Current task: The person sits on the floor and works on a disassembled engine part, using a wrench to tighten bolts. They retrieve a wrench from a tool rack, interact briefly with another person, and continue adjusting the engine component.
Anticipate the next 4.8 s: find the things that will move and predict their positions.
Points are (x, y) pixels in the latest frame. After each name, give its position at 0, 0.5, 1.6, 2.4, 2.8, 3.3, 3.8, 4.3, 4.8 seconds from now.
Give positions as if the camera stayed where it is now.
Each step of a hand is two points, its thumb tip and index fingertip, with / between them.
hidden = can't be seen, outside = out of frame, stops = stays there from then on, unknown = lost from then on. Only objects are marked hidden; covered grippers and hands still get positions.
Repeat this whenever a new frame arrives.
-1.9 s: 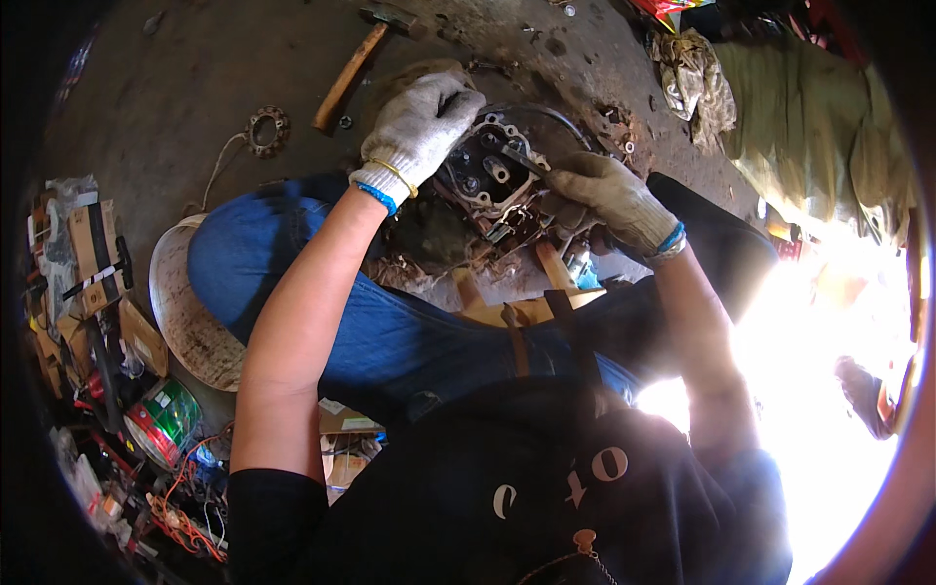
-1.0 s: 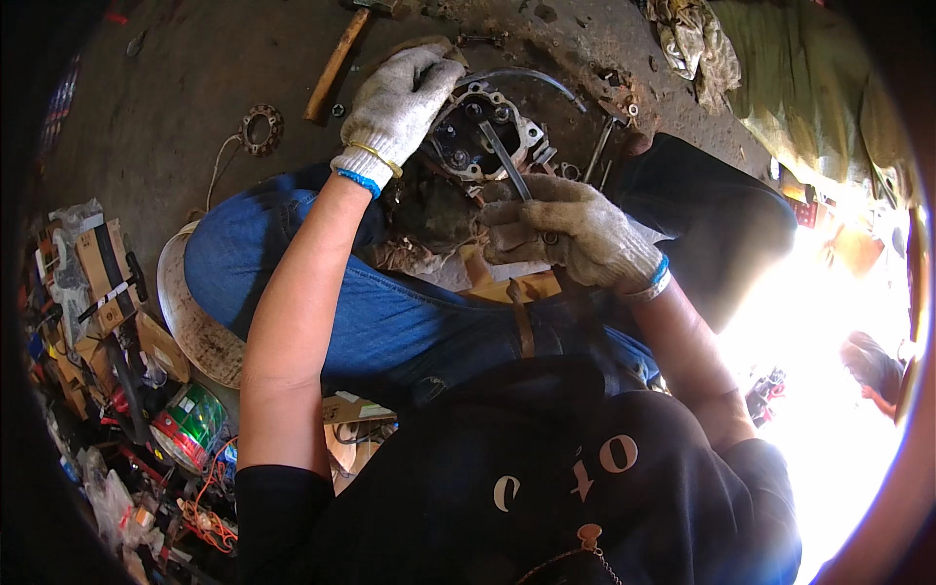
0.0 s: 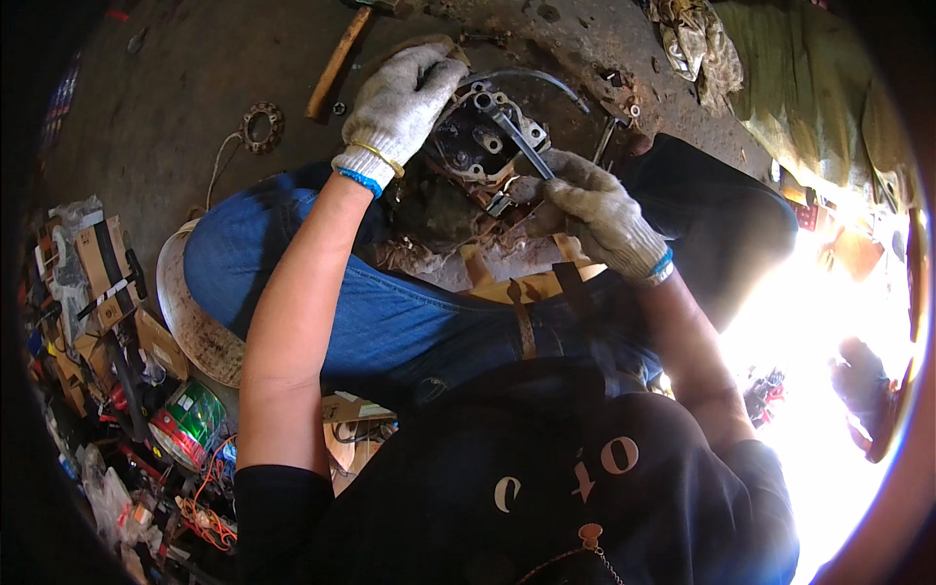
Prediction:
double-ended steel ring wrench: (535, 159) (610, 116) (569, 158) (551, 169) (547, 170) (545, 170) (545, 170) (546, 184) (522, 192)
right hand: (556, 186)/(534, 161) (601, 107)/(569, 90) (645, 156)/(575, 136) (620, 174)/(580, 165) (614, 176)/(576, 169) (608, 176)/(570, 168) (607, 178)/(571, 168) (605, 200)/(572, 180) (552, 236)/(541, 190)

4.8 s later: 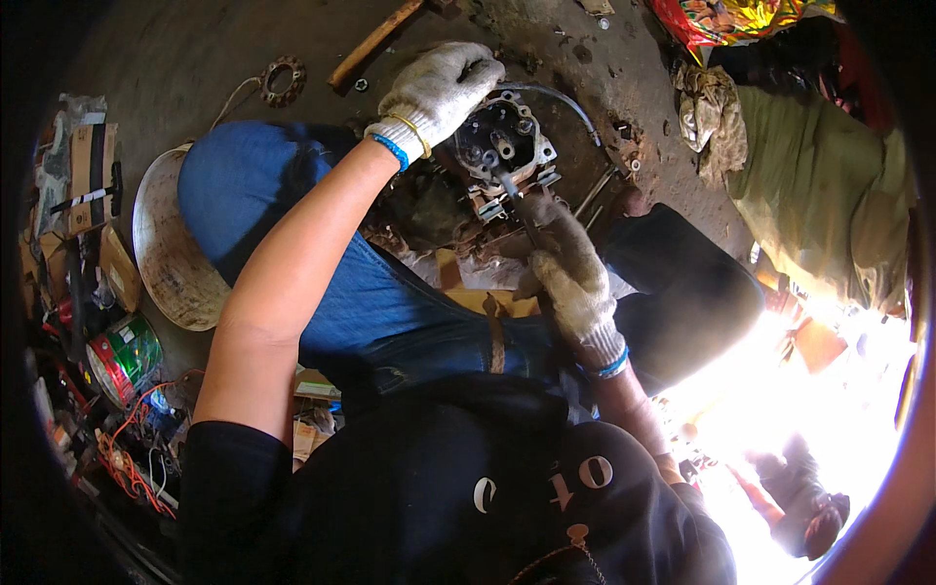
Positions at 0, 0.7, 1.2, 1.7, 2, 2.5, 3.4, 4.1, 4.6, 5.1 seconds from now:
double-ended steel ring wrench: (519, 205) (521, 165) (520, 166) (524, 168) (497, 170) (542, 162) (555, 171) (645, 182) (544, 165) (519, 149)
left hand: (499, 70)/(486, 62) (506, 68)/(490, 61) (508, 69)/(494, 66) (512, 73)/(492, 60) (515, 71)/(492, 66) (511, 72)/(491, 71) (471, 88)/(460, 73) (471, 66)/(458, 61) (457, 64)/(459, 62) (478, 60)/(462, 60)
right hand: (538, 252)/(537, 208) (531, 207)/(530, 161) (526, 204)/(523, 165) (526, 198)/(507, 188) (491, 198)/(458, 188) (564, 191)/(547, 189) (595, 209)/(581, 175) (620, 189)/(626, 145) (548, 161)/(524, 148) (533, 172)/(532, 136)

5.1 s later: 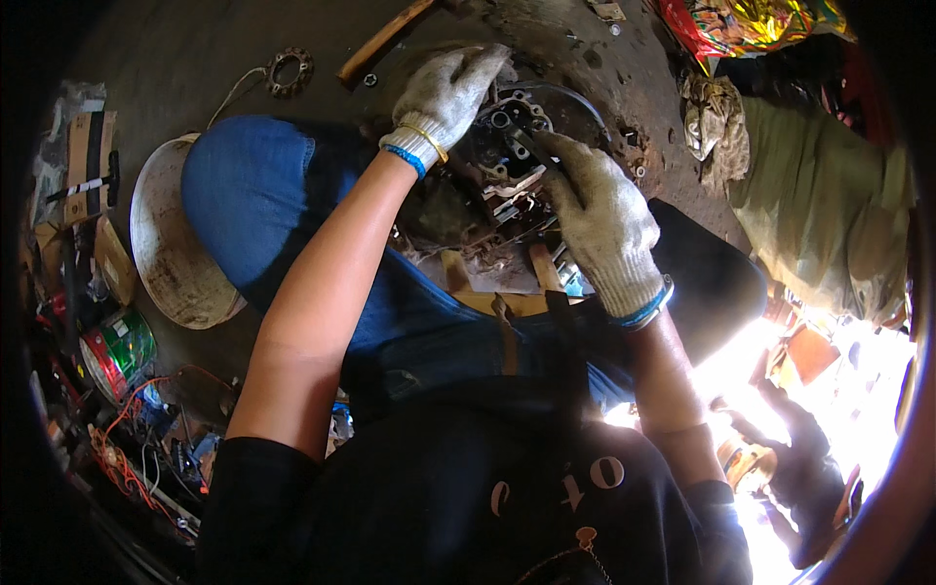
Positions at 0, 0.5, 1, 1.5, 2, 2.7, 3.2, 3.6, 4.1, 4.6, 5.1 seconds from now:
double-ended steel ring wrench: (540, 155) (537, 163) (544, 158) (553, 137) (548, 145) (515, 179) (518, 182) (535, 177) (550, 147) (566, 162) (512, 170)
left hand: (502, 62)/(481, 60) (510, 58)/(490, 64) (516, 63)/(483, 54) (512, 63)/(483, 54) (511, 60)/(494, 61) (507, 59)/(496, 70) (506, 57)/(497, 65) (507, 62)/(497, 72) (508, 59)/(495, 74) (504, 61)/(495, 69) (505, 64)/(499, 66)
right hand: (553, 178)/(553, 142) (544, 177)/(546, 157) (549, 164)/(555, 150) (558, 144)/(567, 121) (549, 156)/(564, 132) (518, 208)/(519, 175) (520, 201)/(519, 176) (538, 192)/(537, 165) (552, 155)/(556, 136) (574, 166)/(570, 143) (504, 193)/(500, 182)

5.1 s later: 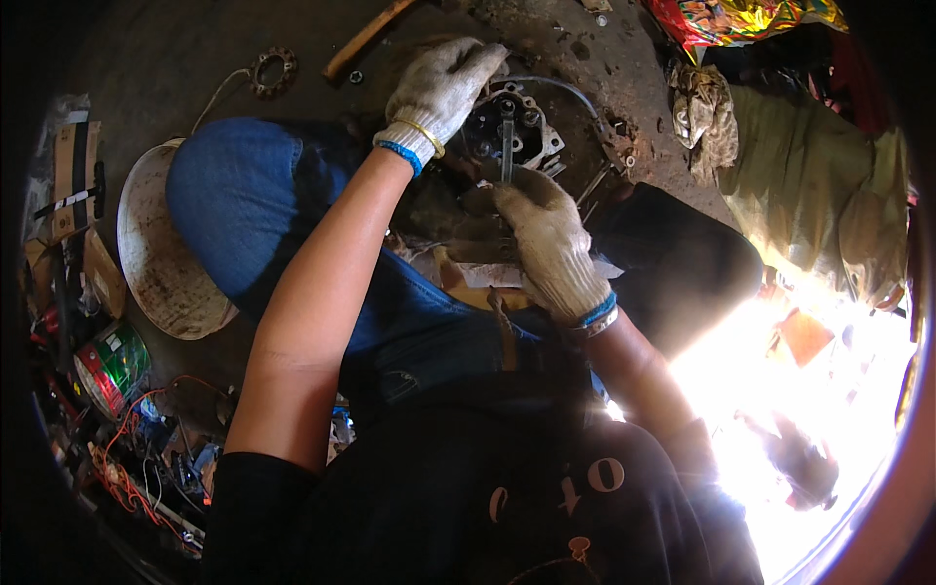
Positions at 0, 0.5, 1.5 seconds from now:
double-ended steel ring wrench: (506, 164) (508, 166) (553, 140)
right hand: (499, 187)/(494, 176) (505, 183)/(490, 186) (560, 149)/(558, 139)

